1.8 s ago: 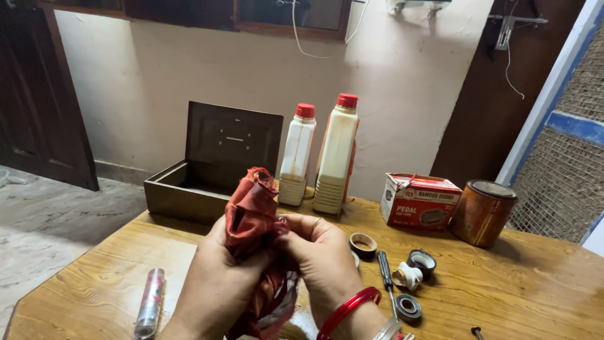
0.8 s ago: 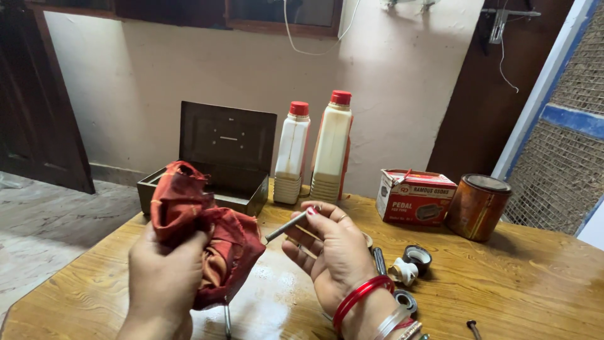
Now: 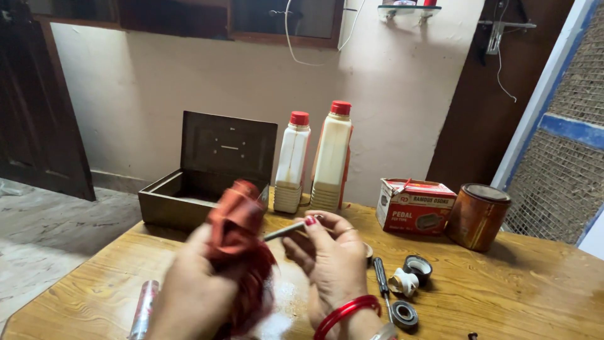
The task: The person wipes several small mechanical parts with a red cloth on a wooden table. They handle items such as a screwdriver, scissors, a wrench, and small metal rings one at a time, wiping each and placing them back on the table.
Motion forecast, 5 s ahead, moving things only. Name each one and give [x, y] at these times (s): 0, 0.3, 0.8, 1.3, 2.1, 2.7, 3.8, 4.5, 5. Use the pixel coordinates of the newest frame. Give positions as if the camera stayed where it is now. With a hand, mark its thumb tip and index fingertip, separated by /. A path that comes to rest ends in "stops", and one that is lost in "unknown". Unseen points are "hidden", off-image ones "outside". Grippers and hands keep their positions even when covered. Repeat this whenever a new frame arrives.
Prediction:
red cloth: [242, 246] [252, 251] [155, 252] outside outside outside [219, 236] [222, 256] [211, 254]
short grey metal rod: [289, 229] [294, 216] [253, 237] outside hidden hidden hidden hidden hidden
small blue-handled scissors: hidden hidden hidden hidden hidden outside [280, 284] [256, 275] [243, 294]
left hand: [248, 257]/[247, 230] [258, 237]/[264, 220] [159, 244]/[160, 235] outside outside outside [229, 239]/[218, 224] [237, 243]/[234, 228] [221, 242]/[217, 233]
right hand: [312, 216]/[311, 213] [289, 214]/[296, 210] [256, 230]/[266, 219] outside outside [25, 322]/[38, 308] [306, 251]/[303, 260] [254, 259]/[242, 259] [244, 282]/[231, 280]

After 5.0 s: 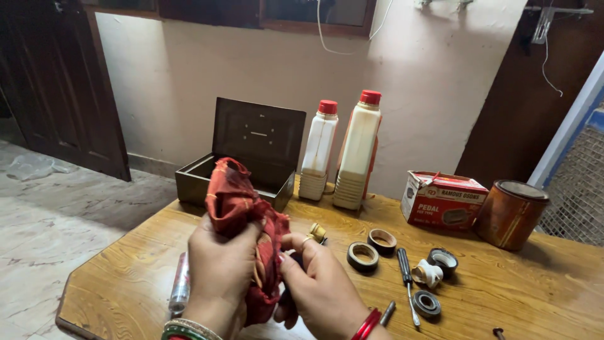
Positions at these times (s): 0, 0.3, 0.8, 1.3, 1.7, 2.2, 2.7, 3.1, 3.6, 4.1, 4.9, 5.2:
red cloth: [249, 227] [248, 225] [302, 236] [293, 230] [279, 228] [302, 224] [312, 225] [250, 214] [279, 225] [286, 226] [277, 232] [245, 228]
small blue-handled scissors: [291, 257] [289, 290] [322, 210] [319, 226] [337, 244] [335, 223] [344, 214] [335, 228] [317, 225] [330, 227] [296, 252] [282, 262]
left hand: [258, 216]/[254, 208] [254, 217]/[246, 205] [315, 230]/[312, 212] [295, 225]/[291, 228] [292, 232]/[277, 211] [308, 233]/[298, 216] [314, 233]/[298, 209] [260, 211]/[255, 195] [291, 219]/[290, 203] [295, 229]/[284, 201] [291, 228]/[289, 209] [250, 221]/[252, 208]
right hand: [279, 254]/[266, 252] [283, 256]/[272, 256] [321, 227]/[312, 219] [313, 232]/[311, 225] [341, 227]/[330, 223] [331, 223]/[313, 215] [331, 222]/[305, 216] [346, 218]/[327, 213] [316, 233]/[305, 222] [324, 226]/[321, 225] [291, 241]/[284, 230] [278, 253]/[270, 249]

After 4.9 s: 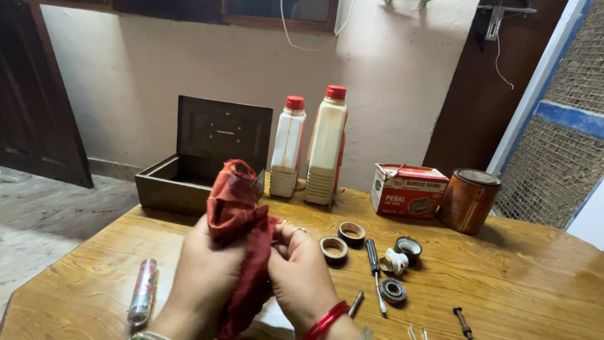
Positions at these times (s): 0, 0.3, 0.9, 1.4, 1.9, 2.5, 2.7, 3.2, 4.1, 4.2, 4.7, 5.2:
red cloth: [243, 234] [210, 231] [123, 225] outside outside outside [5, 233] [156, 212] [196, 205] [198, 205] [184, 210] [275, 232]
small blue-handled scissors: [261, 253] [246, 265] [223, 275] outside outside hidden hidden hidden hidden hidden hidden hidden
black-handled screwdriver: [376, 270] [376, 270] [376, 270] [376, 270] [376, 270] [376, 270] [376, 270] [376, 270] [376, 270] [371, 273] [358, 235] [332, 223]
left hand: [256, 229]/[255, 209] [214, 224]/[217, 210] [139, 215]/[129, 201] outside outside outside [29, 225]/[1, 214] [164, 217]/[151, 203] [208, 209]/[194, 196] [208, 212]/[195, 201] [195, 210]/[192, 196] [267, 256]/[255, 216]
right hand: [257, 242]/[250, 231] [243, 255]/[236, 252] [226, 265]/[223, 262] outside outside outside/[11, 314] [171, 240]/[183, 219] [317, 245]/[328, 223] [365, 259]/[381, 269] [356, 252]/[379, 260] [352, 215]/[362, 219] [273, 223]/[265, 220]

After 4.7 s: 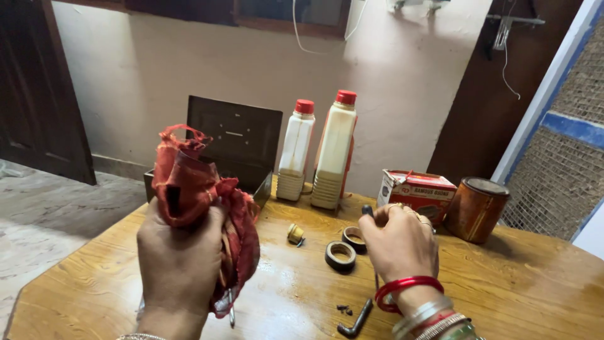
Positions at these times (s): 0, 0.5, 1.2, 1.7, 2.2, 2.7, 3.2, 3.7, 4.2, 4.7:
red cloth: [206, 206] [293, 230] [273, 236] [248, 232] [241, 221] [239, 226] [179, 216] [203, 221] stops
black-handled screwdriver: [372, 236] [347, 224] [304, 202] [341, 235] [321, 230] [298, 224] [274, 219] hidden hidden hidden
left hand: [217, 206]/[214, 192] [285, 253]/[273, 214] [263, 239]/[265, 219] [248, 242]/[237, 225] [256, 231]/[245, 192] [253, 232]/[244, 201] [176, 203]/[172, 187] [209, 207]/[207, 196] [218, 212]/[213, 198] [221, 216]/[214, 202]
right hand: [366, 216]/[376, 221] [292, 222]/[282, 218] [293, 209]/[286, 213] [351, 213]/[349, 214] [257, 249]/[246, 236] [251, 246]/[240, 236] [284, 225]/[274, 223] [239, 238]/[220, 235] [237, 236]/[218, 238] [232, 240]/[210, 239]

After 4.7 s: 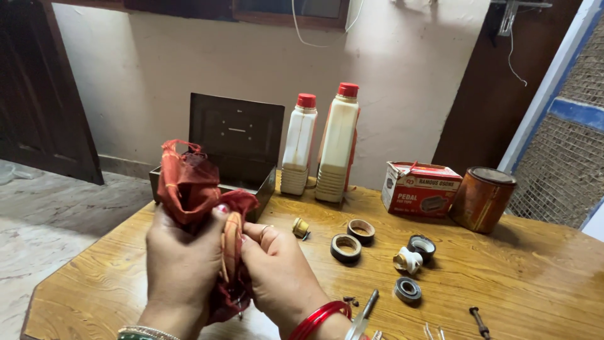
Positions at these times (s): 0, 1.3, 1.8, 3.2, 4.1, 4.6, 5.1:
red cloth: [208, 212] [194, 207] [201, 213] [260, 235] outside outside outside
black-handled screwdriver: hidden hidden hidden [300, 190] outside outside outside
left hand: [222, 209]/[214, 195] [206, 203]/[200, 193] [210, 204]/[204, 194] [273, 226]/[273, 210] outside outside outside
right hand: [234, 232]/[212, 232] [232, 235]/[226, 238] [233, 238]/[220, 243] [294, 195]/[289, 191] [33, 295]/[31, 278] outside outside

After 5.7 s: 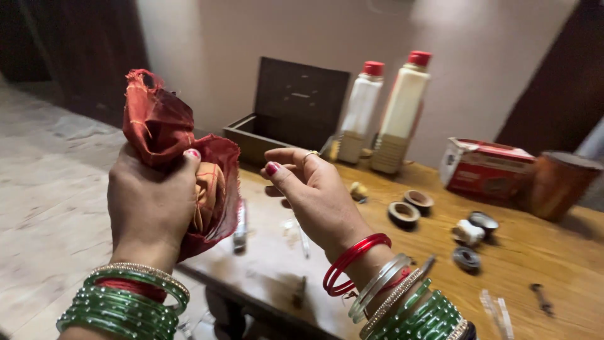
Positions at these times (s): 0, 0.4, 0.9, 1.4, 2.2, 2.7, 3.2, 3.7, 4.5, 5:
red cloth: [183, 162] [278, 157] [311, 154] [368, 158] [359, 161] [310, 179] [376, 163] [379, 168] [387, 180] [321, 161]
metal ball bearing: [466, 259] [466, 259] [460, 261] hidden hidden [370, 193] hidden hidden hidden [372, 216]
left hand: [195, 152]/[183, 143] [286, 148]/[276, 143] [322, 148]/[305, 141] [389, 174]/[368, 156] [360, 177]/[344, 155] [320, 160]/[317, 156] [385, 194]/[365, 157] [377, 197]/[365, 162] [367, 208]/[375, 173] [318, 169]/[324, 150]
right hand: [272, 169]/[267, 160] [444, 212]/[450, 209] [449, 245]/[457, 240] [382, 185]/[377, 187] [367, 179]/[364, 178] [378, 176]/[366, 180] [392, 164]/[354, 162] [395, 169]/[362, 159] [396, 175]/[367, 169] [383, 199]/[357, 186]

